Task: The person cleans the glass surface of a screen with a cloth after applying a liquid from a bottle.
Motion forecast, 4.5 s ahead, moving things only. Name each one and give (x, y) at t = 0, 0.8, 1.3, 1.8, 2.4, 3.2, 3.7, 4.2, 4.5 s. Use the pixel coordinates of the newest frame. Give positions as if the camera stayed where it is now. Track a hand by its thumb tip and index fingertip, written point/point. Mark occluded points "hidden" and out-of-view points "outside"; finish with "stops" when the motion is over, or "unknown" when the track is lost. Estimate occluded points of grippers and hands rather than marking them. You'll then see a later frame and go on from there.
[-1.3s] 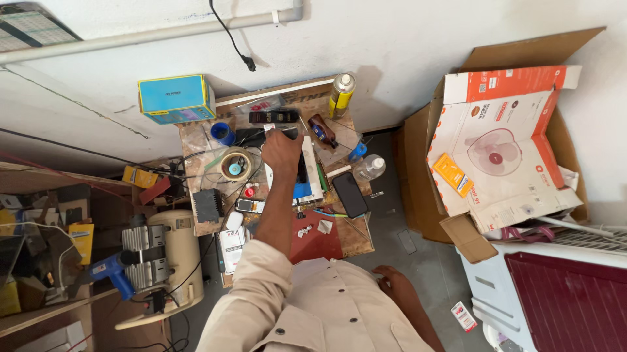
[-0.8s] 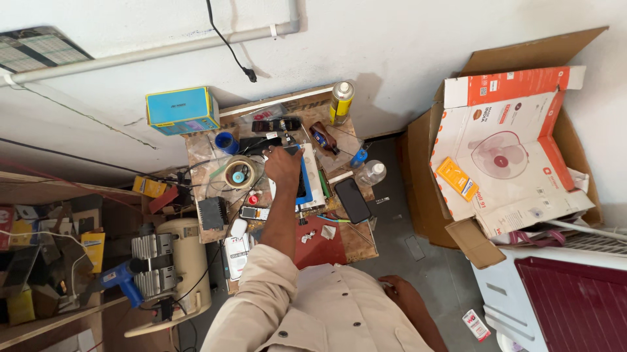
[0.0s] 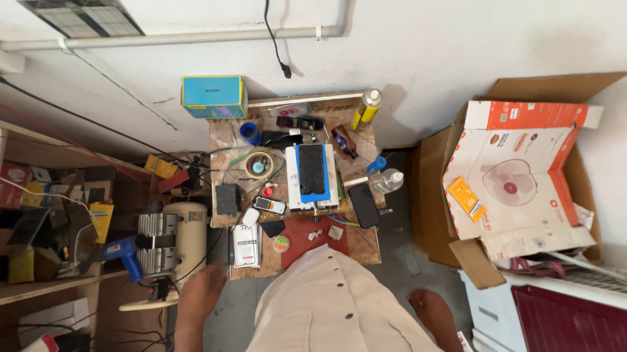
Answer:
black phone screen: (312, 169) (315, 174) (317, 174) (318, 174) (318, 176) (324, 177) (319, 174) stops
clear plastic bottle: (387, 182) (387, 182) (387, 182) (387, 182) (387, 182) (387, 182) (387, 182) (368, 151) (345, 111)
left hand: (226, 276)/(220, 265) (314, 214)/(302, 188) (313, 218)/(306, 192) (313, 217)/(309, 195) (312, 182)/(300, 163) (314, 184)/(308, 164) (306, 184)/(302, 168) (263, 221)/(258, 208) (254, 233)/(247, 219)
right hand: (407, 300)/(409, 300) (327, 202)/(331, 189) (328, 199)/(331, 190) (330, 198)/(331, 190) (328, 178)/(333, 161) (335, 174)/(340, 159) (397, 196)/(433, 179) (366, 161)/(384, 137) (338, 117)/(351, 94)

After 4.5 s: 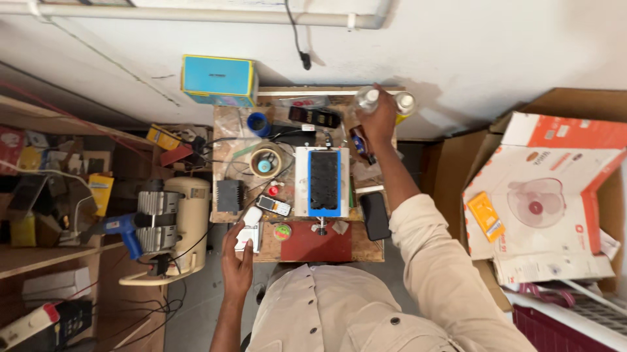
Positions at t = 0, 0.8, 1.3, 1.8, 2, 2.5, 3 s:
blue rotary tool with metal tip: (398, 181) (398, 181) (400, 203) (365, 239) (346, 267) (345, 280) (336, 282)
left hand: (249, 239)/(242, 222) (269, 229)/(265, 211) (291, 229)/(288, 210) (322, 225)/(322, 209) (328, 237)/(330, 241) (323, 240)/(328, 246) (293, 240)/(307, 246)
right hand: (356, 108)/(375, 83) (393, 188)/(418, 170) (400, 197)/(397, 188) (360, 240)/(359, 234) (345, 263)/(337, 253) (340, 262)/(336, 274) (327, 263)/(324, 275)

